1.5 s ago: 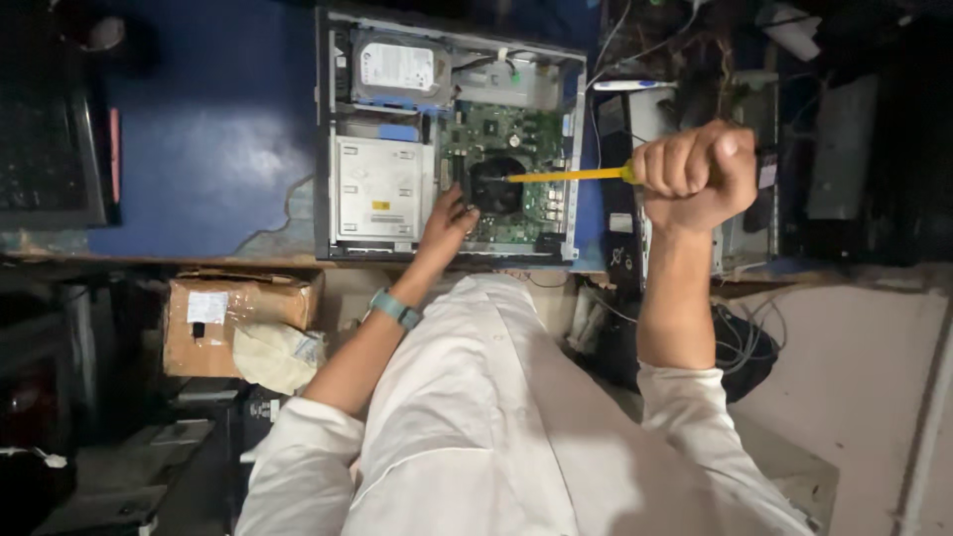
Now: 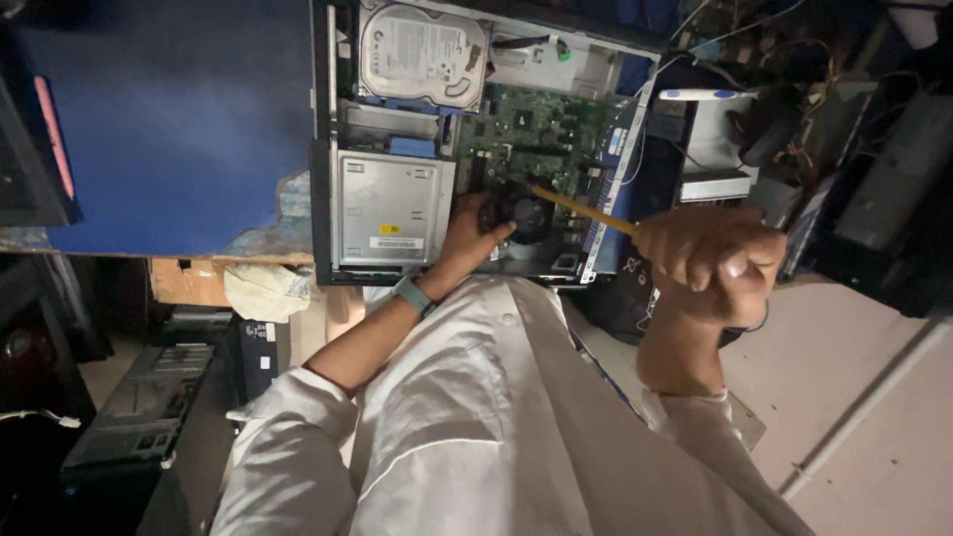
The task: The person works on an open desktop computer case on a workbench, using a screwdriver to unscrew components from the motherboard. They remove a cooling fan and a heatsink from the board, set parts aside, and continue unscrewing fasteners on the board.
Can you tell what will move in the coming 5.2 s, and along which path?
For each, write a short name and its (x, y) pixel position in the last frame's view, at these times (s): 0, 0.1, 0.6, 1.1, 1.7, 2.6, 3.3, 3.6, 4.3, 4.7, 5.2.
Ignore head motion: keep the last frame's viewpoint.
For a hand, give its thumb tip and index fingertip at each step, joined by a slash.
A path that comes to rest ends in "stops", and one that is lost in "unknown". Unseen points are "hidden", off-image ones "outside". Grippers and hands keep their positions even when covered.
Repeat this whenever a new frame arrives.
yellow screwdriver: (614, 223) (613, 224) (611, 228) (598, 222) (581, 217) (573, 218) (578, 215) (566, 208) (589, 228) (642, 236) (629, 215)
left hand: (515, 224)/(492, 186) (514, 224)/(491, 187) (514, 222)/(495, 182) (517, 222)/(499, 179) (525, 215)/(497, 158) (523, 215)/(500, 164) (528, 211)/(494, 154) (528, 210)/(494, 154) (525, 212)/(487, 149) (605, 273)/(627, 208) (626, 235)/(640, 195)
right hand: (733, 262)/(710, 284) (731, 262)/(707, 286) (729, 271)/(709, 292) (716, 265)/(706, 273) (683, 248)/(673, 266) (669, 251)/(667, 264) (686, 224)/(681, 252) (668, 219)/(639, 247) (629, 283)/(639, 226) (607, 215)/(659, 226) (588, 242)/(607, 248)

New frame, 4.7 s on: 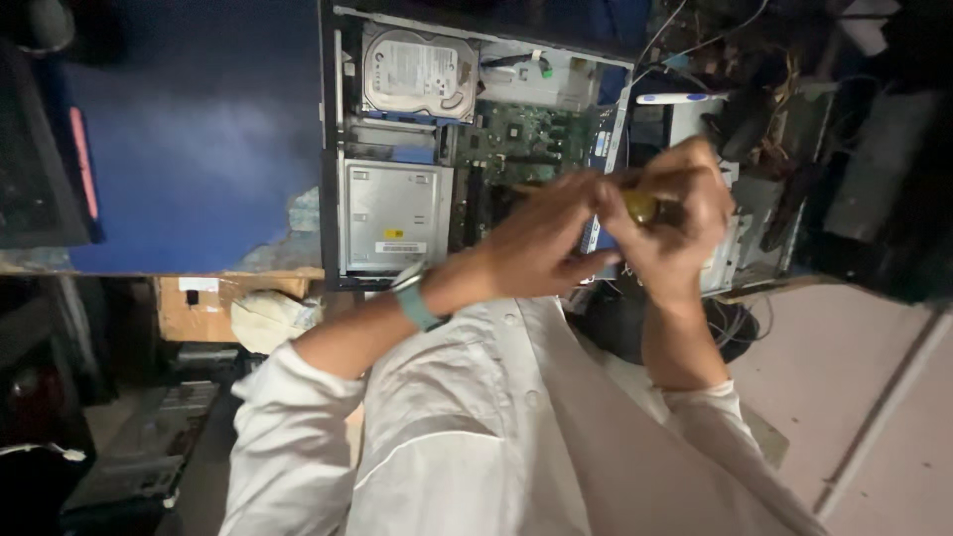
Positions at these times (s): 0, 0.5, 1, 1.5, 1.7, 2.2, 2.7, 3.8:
yellow screwdriver: (631, 204) (618, 189) (587, 155) hidden hidden hidden hidden hidden
left hand: (602, 250)/(615, 183) (618, 219)/(627, 179) (596, 189)/(600, 146) (573, 178)/(583, 135) (572, 184)/(574, 158) (576, 151)/(567, 131) (583, 146)/(579, 120) (565, 143)/(556, 131)
right hand: (596, 183)/(644, 187) (580, 201)/(599, 212) (564, 128)/(578, 165) (551, 139)/(566, 165) (533, 159)/(559, 184) (541, 138)/(556, 171) (559, 116)/(570, 167) (560, 138)/(558, 176)

